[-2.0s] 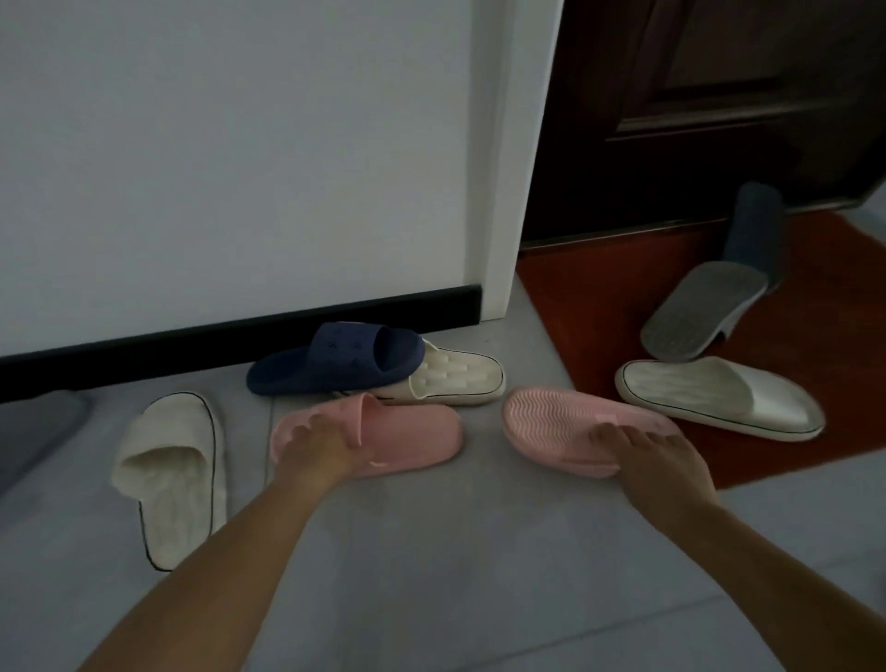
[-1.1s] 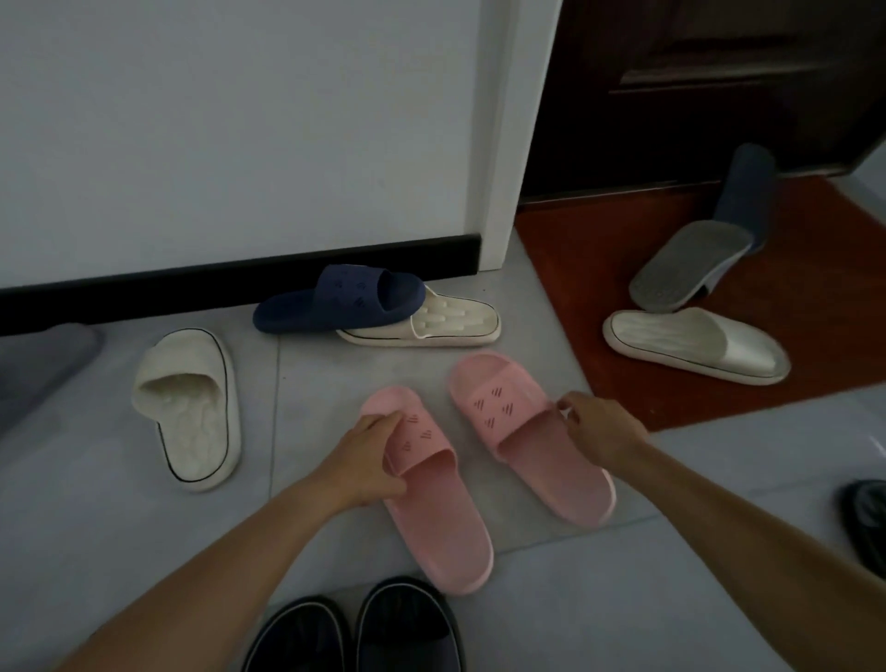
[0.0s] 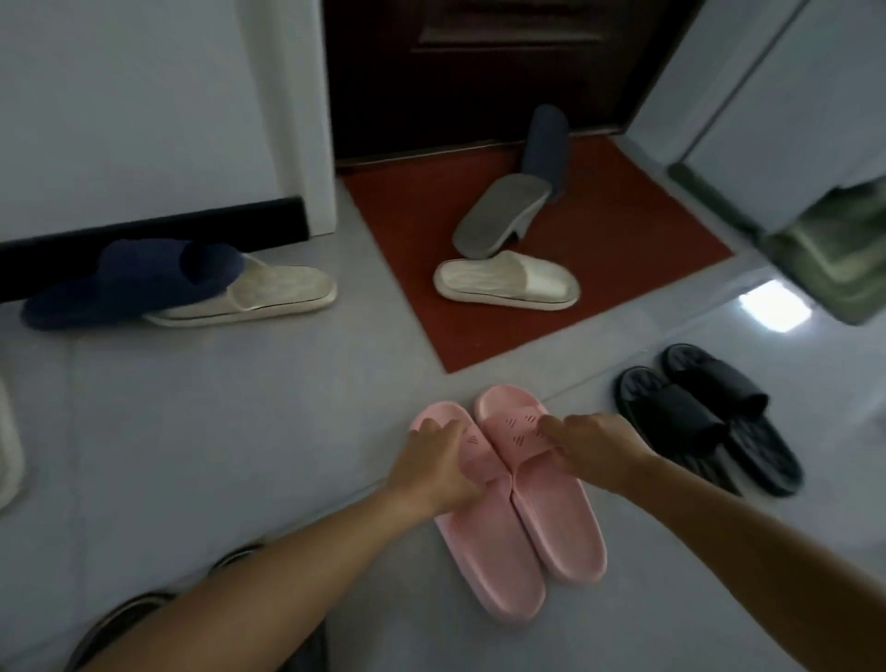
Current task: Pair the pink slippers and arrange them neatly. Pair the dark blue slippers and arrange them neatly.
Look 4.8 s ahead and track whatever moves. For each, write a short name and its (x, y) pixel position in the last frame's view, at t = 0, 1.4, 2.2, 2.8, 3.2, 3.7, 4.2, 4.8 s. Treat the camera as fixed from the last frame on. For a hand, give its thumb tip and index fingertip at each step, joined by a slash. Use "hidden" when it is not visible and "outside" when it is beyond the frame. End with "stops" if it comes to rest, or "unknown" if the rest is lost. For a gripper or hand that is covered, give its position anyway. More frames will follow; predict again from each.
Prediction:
pink slipper: (479, 507) hidden hidden (557, 478) stops
pink slipper: (541, 479) hidden hidden hidden (622, 456) stops
dark blue slipper: (133, 284) (121, 283) (153, 355) (382, 359) (408, 350) stops
left hand: (488, 485)/(463, 425) (99, 389)/(72, 368) (150, 337)/(134, 342) (401, 335)/(392, 331) (413, 345)/(399, 332) (310, 271)/(300, 245) (328, 271)/(325, 256) (488, 194)/(469, 184)
right hand: (551, 443)/(538, 421) (168, 294)/(187, 275) (195, 350)/(194, 352) (480, 302)/(472, 315) (476, 309)/(472, 317) (435, 217)/(444, 225) (465, 235)/(473, 240) (555, 184)/(558, 196)

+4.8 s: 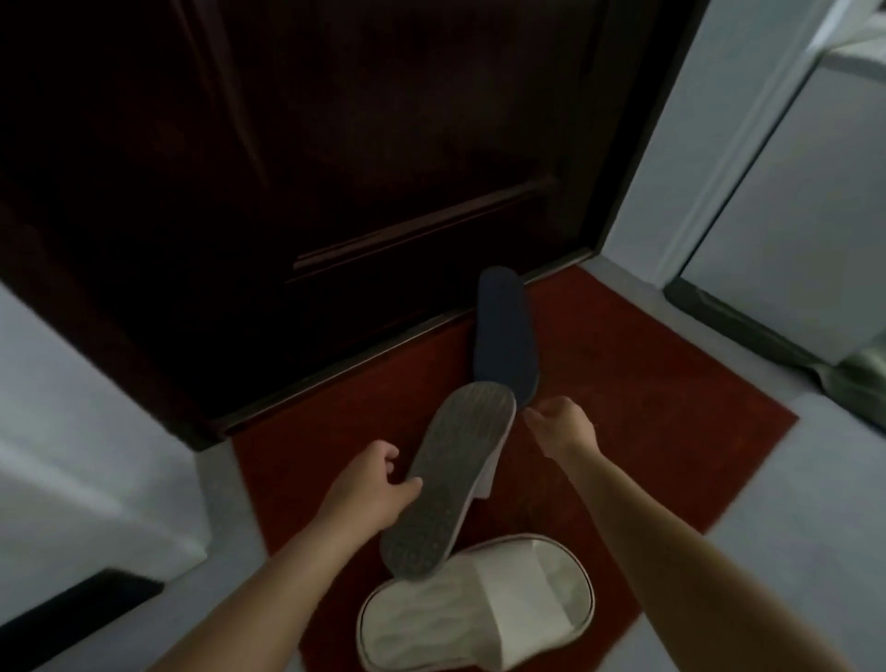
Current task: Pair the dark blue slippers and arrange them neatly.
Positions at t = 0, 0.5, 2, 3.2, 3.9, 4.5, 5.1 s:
dark blue slipper: (504, 333) (491, 330) outside (313, 663) outside hidden hidden
gray perforated slipper: (448, 475) (450, 456) outside stops
left hand: (421, 475)/(396, 446) (465, 483)/(419, 427) outside outside outside outside unknown
right hand: (523, 407)/(532, 419) (505, 365)/(510, 378) outside/(229, 652) (418, 599)/(418, 571) (261, 644)/(283, 638) unknown

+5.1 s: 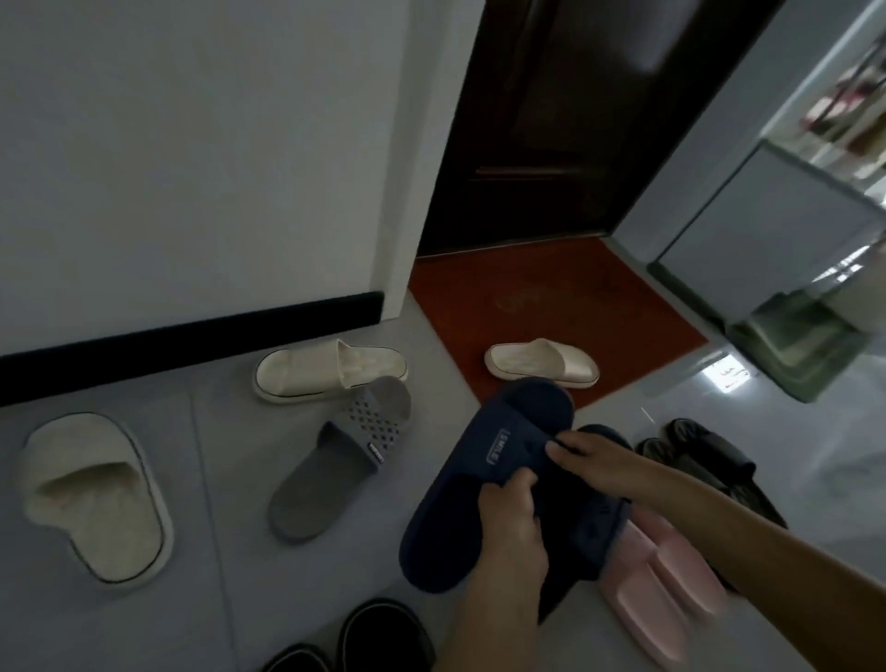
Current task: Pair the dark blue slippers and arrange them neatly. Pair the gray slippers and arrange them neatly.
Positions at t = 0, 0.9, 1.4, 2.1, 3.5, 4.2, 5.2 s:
dark blue slipper: (482, 482) (818, 439) (778, 443) (756, 406) hidden hidden hidden
dark blue slipper: (584, 513) (832, 406) (824, 417) (771, 376) hidden hidden hidden
white slipper with black trim: (541, 363) (541, 363) (541, 363) (541, 363) (475, 375) (320, 431) outside
left hand: (539, 479)/(535, 466) (790, 423)/(782, 413) (759, 400)/(756, 394) (492, 418)/(483, 406) (482, 401)/(457, 397) (240, 424)/(229, 426) outside
right hand: (539, 444)/(553, 465) (814, 433)/(784, 445) (782, 442)/(812, 443) (553, 416)/(546, 394) (473, 374)/(486, 380) (362, 401)/(366, 415) (92, 557)/(85, 527)

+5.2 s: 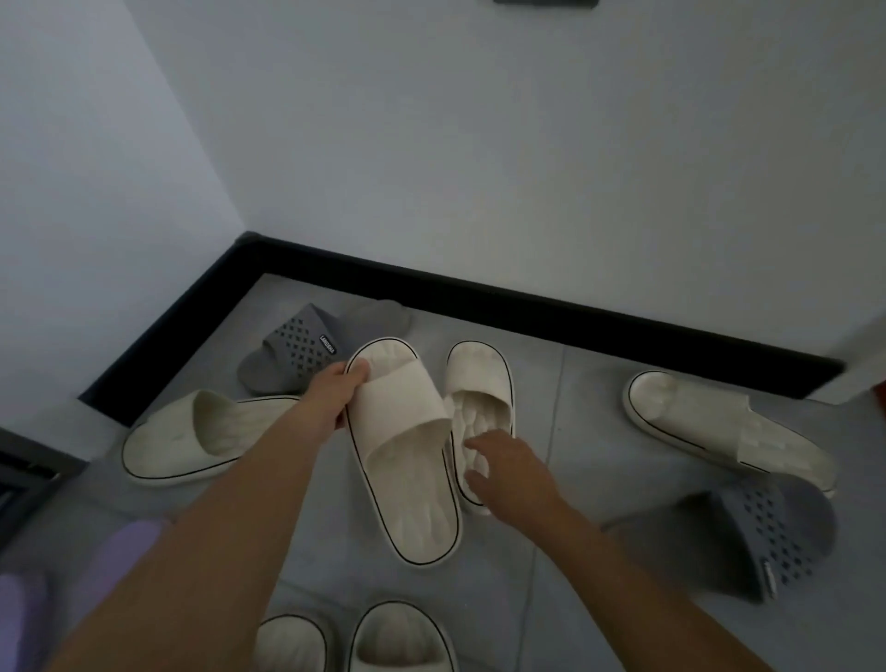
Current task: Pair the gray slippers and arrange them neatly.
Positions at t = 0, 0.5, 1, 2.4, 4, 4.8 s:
gray perforated slipper: (727, 538) (727, 538) (727, 538) (727, 538) (727, 538) (644, 504)
white slipper with black trim: (403, 449) (416, 455) (419, 459) (643, 427) outside outside
white slipper with black trim: (728, 430) (728, 430) (728, 430) (830, 327) outside outside
left hand: (369, 361)/(372, 372) (392, 370)/(397, 382) (400, 386)/(384, 410) (593, 319)/(589, 327) (810, 664)/(812, 669) (367, 405)/(365, 408)
right hand: (465, 468)/(465, 439) (493, 503)/(479, 487) (494, 487)/(485, 446) (828, 367)/(839, 366) outside (685, 506)/(701, 486)

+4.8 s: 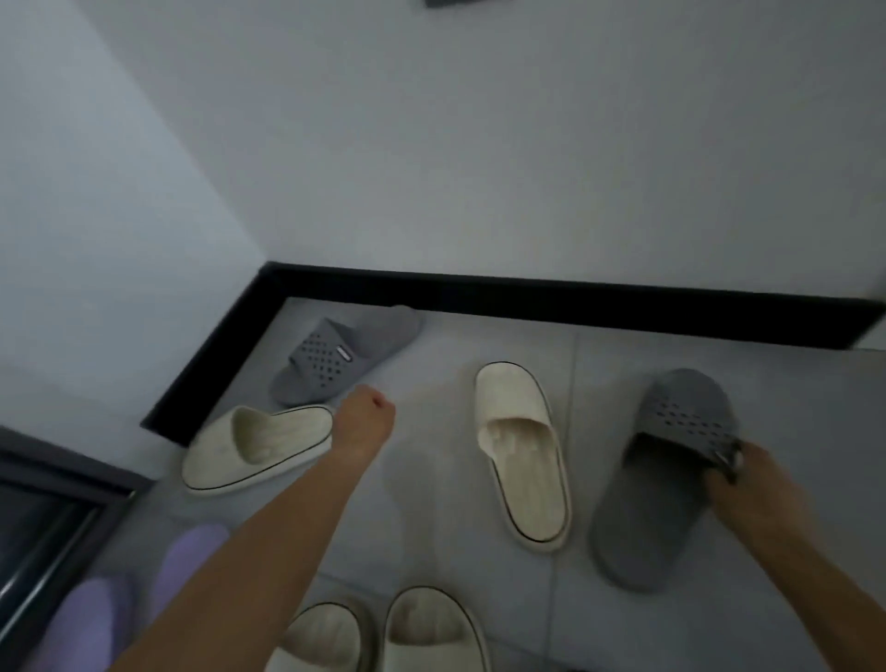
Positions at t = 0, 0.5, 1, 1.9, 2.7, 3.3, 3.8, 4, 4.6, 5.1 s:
gray perforated slipper: (664, 475) (646, 494) (737, 533) (754, 597) (739, 608) (749, 557) outside outside outside outside
gray perforated slipper: (346, 355) (345, 356) (386, 298) (612, 550) (599, 582) (638, 571) outside outside outside hidden
left hand: (381, 405)/(381, 408) (334, 357)/(326, 372) (343, 271)/(345, 296) (619, 437)/(585, 443) (611, 487)/(595, 473) (614, 424)/(597, 442) outside/(876, 468) outside outside outside
right hand: (712, 474)/(731, 452) (695, 475)/(688, 423) (794, 504)/(784, 444) (787, 548)/(771, 483) (675, 617)/(700, 637) (684, 541)/(717, 594) outside outside unknown

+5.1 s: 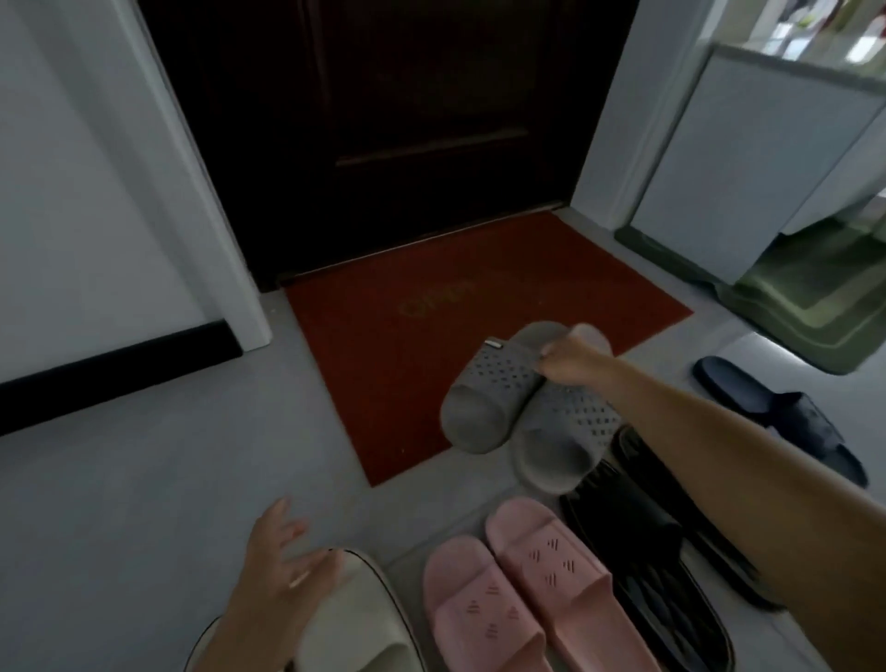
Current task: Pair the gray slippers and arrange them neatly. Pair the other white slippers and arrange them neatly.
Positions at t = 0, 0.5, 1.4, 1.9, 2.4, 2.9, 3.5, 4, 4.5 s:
gray perforated slipper: (498, 385) (561, 351) stops
gray perforated slipper: (565, 416) (634, 339) stops
white slipper with black trim: outside outside outside outside outside outside outside outside (114, 448)
white slipper with black trim: outside outside outside outside outside outside outside outside (161, 536)
left hand: (335, 557)/(298, 489) (249, 538)/(207, 492) outside outside outside outside outside outside outside
right hand: (537, 360)/(550, 379) (498, 385)/(514, 365) outside outside outside outside outside outside (138, 494)/(121, 496)

